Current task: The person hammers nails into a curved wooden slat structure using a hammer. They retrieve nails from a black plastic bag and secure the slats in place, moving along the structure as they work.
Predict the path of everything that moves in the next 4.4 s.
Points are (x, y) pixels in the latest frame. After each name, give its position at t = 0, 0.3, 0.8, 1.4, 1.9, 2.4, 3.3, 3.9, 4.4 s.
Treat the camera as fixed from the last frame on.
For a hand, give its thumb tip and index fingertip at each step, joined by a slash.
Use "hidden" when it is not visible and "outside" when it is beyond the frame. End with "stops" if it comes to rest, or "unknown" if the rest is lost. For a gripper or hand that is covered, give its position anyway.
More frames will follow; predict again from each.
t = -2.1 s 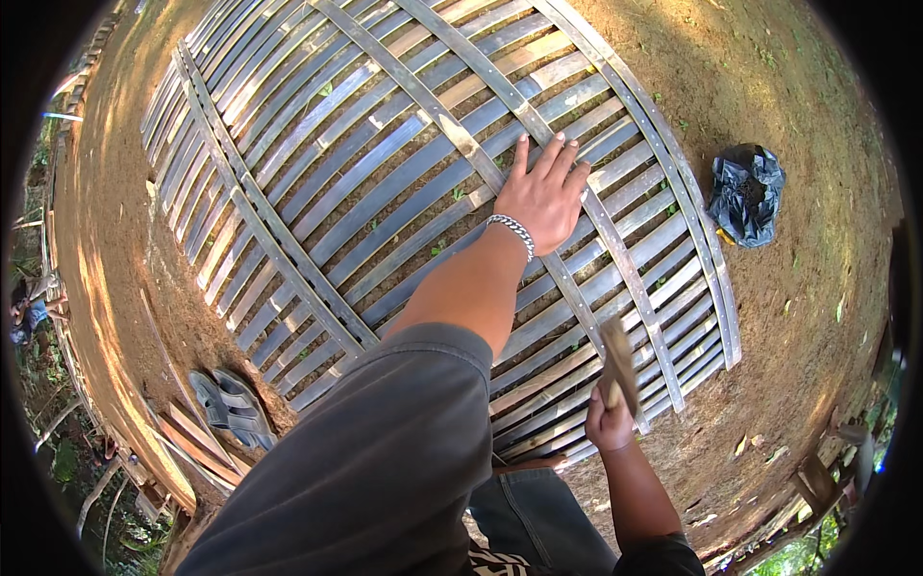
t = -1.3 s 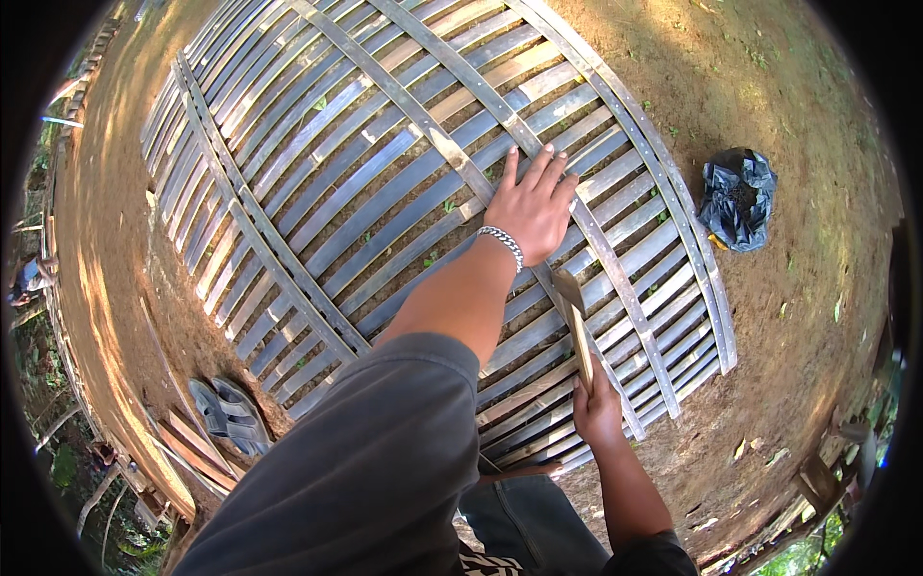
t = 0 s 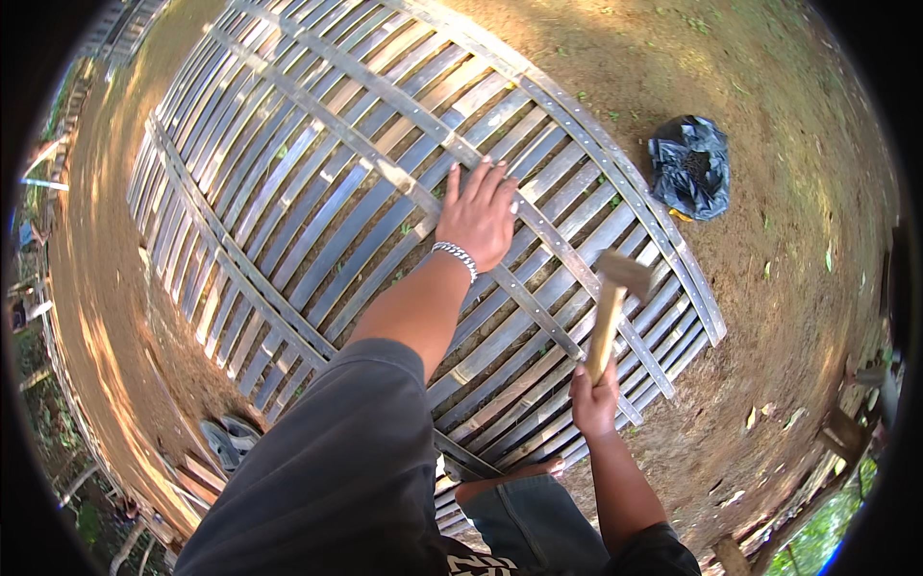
wooden-handled hatchet: (609, 307) (708, 283) (693, 285) (691, 286) (698, 282) (700, 285) (699, 285) (701, 281) (702, 276)
small metal nail: hidden hidden hidden hidden hidden (501, 246) (486, 273) (491, 271) (495, 269)
left hand: (509, 207)/(510, 179) (492, 189)/(495, 160) (685, 163)/(683, 156) (680, 161)/(676, 152) (694, 160)/(700, 150) (507, 258)/(498, 226) (482, 275)/(479, 269) (489, 275)/(487, 268) (490, 273)/(489, 269)
right hand: (579, 365)/(593, 345) (657, 295)/(665, 298) (643, 300)/(651, 299) (645, 301)/(655, 300) (649, 296)/(656, 298) stops

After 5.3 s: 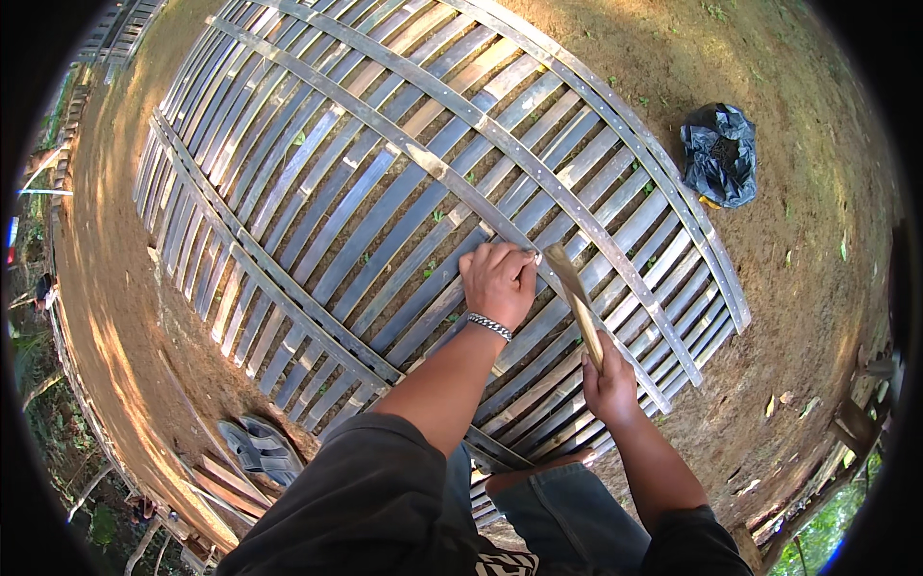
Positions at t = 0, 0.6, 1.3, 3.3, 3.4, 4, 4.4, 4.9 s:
wooden-handled hatchet: (577, 300) (574, 301) (579, 298) (604, 316) (601, 316) (585, 302) (612, 294) (605, 314)
left hand: (530, 263)/(528, 263) (531, 263)/(529, 263) (533, 263)/(531, 262) (520, 166)/(514, 134) (524, 167)/(518, 133) (532, 176)/(531, 143) stops
right hand: (587, 360)/(594, 329) (586, 359)/(595, 331) (587, 359)/(594, 332) (592, 381)/(604, 352) (589, 380)/(602, 351) (581, 363)/(592, 333) (593, 361)/(605, 331) (585, 363)/(591, 335)

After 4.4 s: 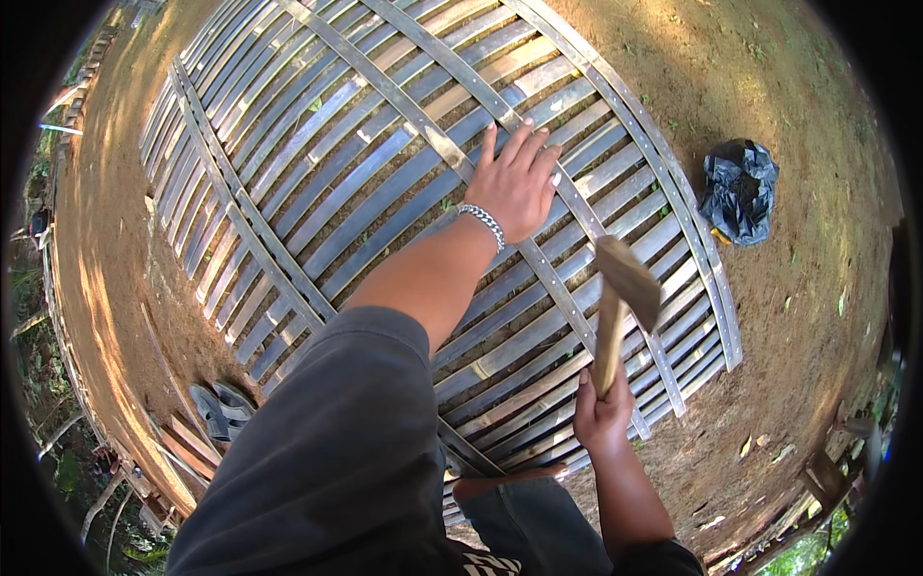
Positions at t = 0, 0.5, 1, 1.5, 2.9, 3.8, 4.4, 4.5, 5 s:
wooden-handled hatchet: (613, 312) (602, 332) (588, 322) (563, 308) (695, 297) (703, 300) (709, 300) (711, 299) (604, 294)
small metal nail: hidden hidden hidden hidden hidden (611, 165) (516, 236) stops
left hand: (550, 183)/(555, 149) (549, 181)/(554, 149) (548, 181)/(555, 149) (546, 182)/(553, 151) (715, 189)/(714, 182) (607, 170)/(610, 162) (511, 238)/(508, 232) (511, 238)/(509, 233) (517, 242)/(517, 238)
right hand: (583, 378)/(600, 349) (574, 378)/(585, 351) (572, 374)/(581, 352) (568, 373)/(580, 348) (651, 312)/(653, 320) (655, 312)/(661, 314) (659, 313)/(667, 313) (660, 312)/(668, 312) (584, 355)/(599, 338)

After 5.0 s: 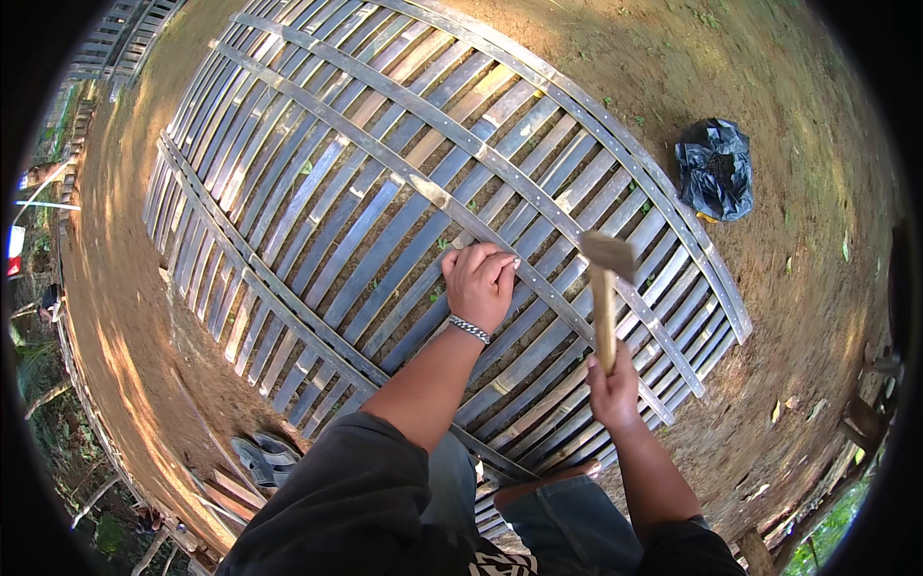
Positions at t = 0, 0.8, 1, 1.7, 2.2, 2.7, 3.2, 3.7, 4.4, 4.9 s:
wooden-handled hatchet: (603, 295) (557, 300) (572, 301) (588, 290) (564, 290) (594, 283) (556, 294) (594, 292) (619, 325) (568, 293)
left hand: (513, 263)/(512, 260) (516, 264)/(514, 263) (516, 263)/(515, 263) (512, 261)/(509, 259) (495, 246)/(478, 208) stops
right hand: (594, 356)/(606, 337) (577, 361)/(583, 331) (578, 360)/(587, 330) (588, 364)/(598, 331) (579, 361)/(586, 327) (583, 350)/(592, 317) (578, 356)/(584, 327) (581, 354)/(589, 331) (577, 352)/(586, 326) (573, 353)/(580, 325)

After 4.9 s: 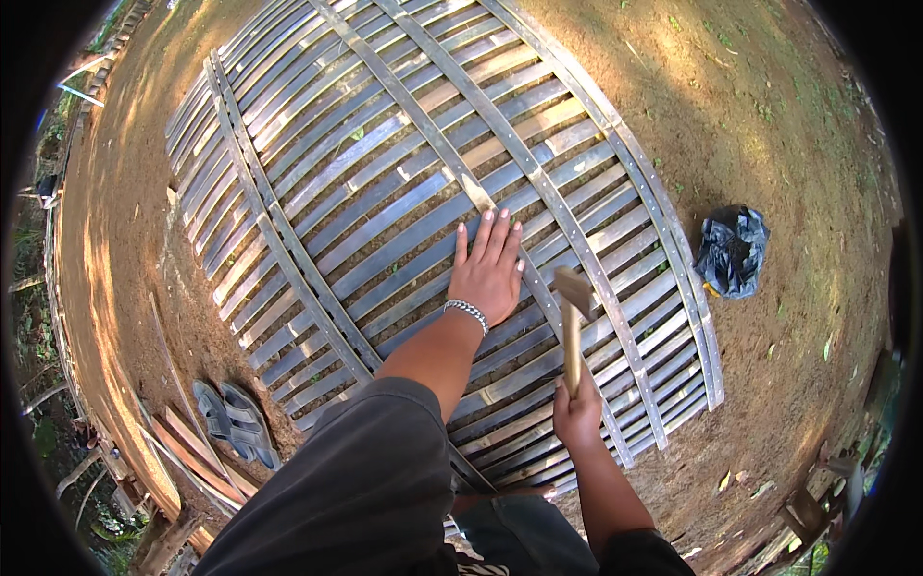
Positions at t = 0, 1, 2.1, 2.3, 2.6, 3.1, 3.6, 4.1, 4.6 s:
wooden-handled hatchet: (571, 324) (619, 548) outside outside (619, 571) (736, 259) (722, 209) (835, 214) (681, 33)
black plastic bag of nails: (731, 252) (731, 252) (731, 252) (731, 252) (731, 252) (731, 252) (728, 253) (769, 242) (631, 116)
right hand: (561, 380)/(574, 356) outside/(612, 569) outside outside outside (727, 338)/(745, 300) (716, 266)/(725, 259) (821, 280)/(821, 280) (723, 113)/(726, 113)

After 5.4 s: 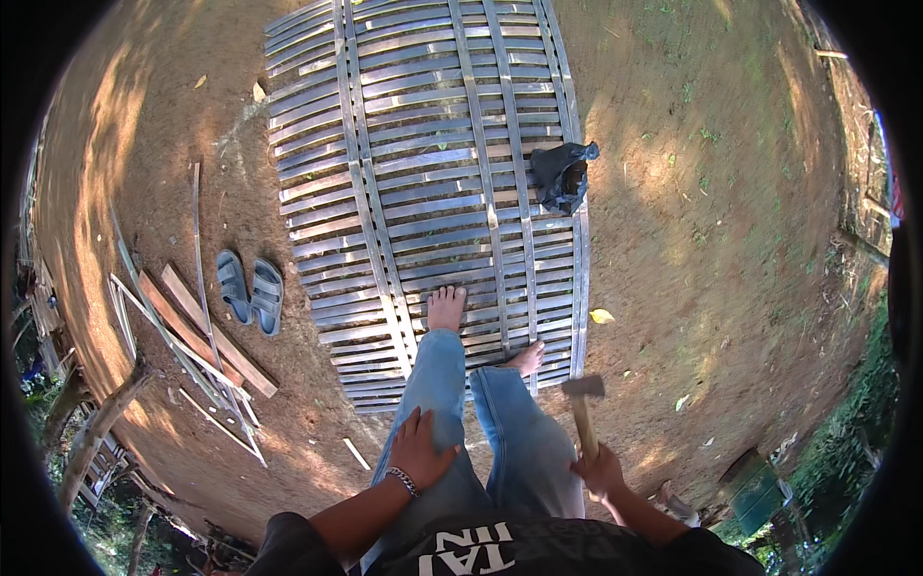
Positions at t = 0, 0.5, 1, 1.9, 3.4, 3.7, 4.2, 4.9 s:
wooden-handled hatchet: (583, 418) (635, 461) (620, 436) (628, 175) (634, 261) (623, 262) (615, 261) (526, 209)
left hand: (456, 453)/(430, 418) (455, 488)/(451, 481) (497, 522)/(495, 520) (392, 198)/(351, 184) (554, 153)/(547, 152) (542, 171)/(535, 160) (550, 168)/(549, 154) (474, 175)/(466, 164)
right hand: (567, 461)/(583, 454) (609, 519)/(620, 505) (622, 495)/(626, 480) (594, 220)/(603, 213) (609, 292)/(613, 286) (600, 295)/(604, 290) (593, 295)/(596, 290) (538, 247)/(541, 233)

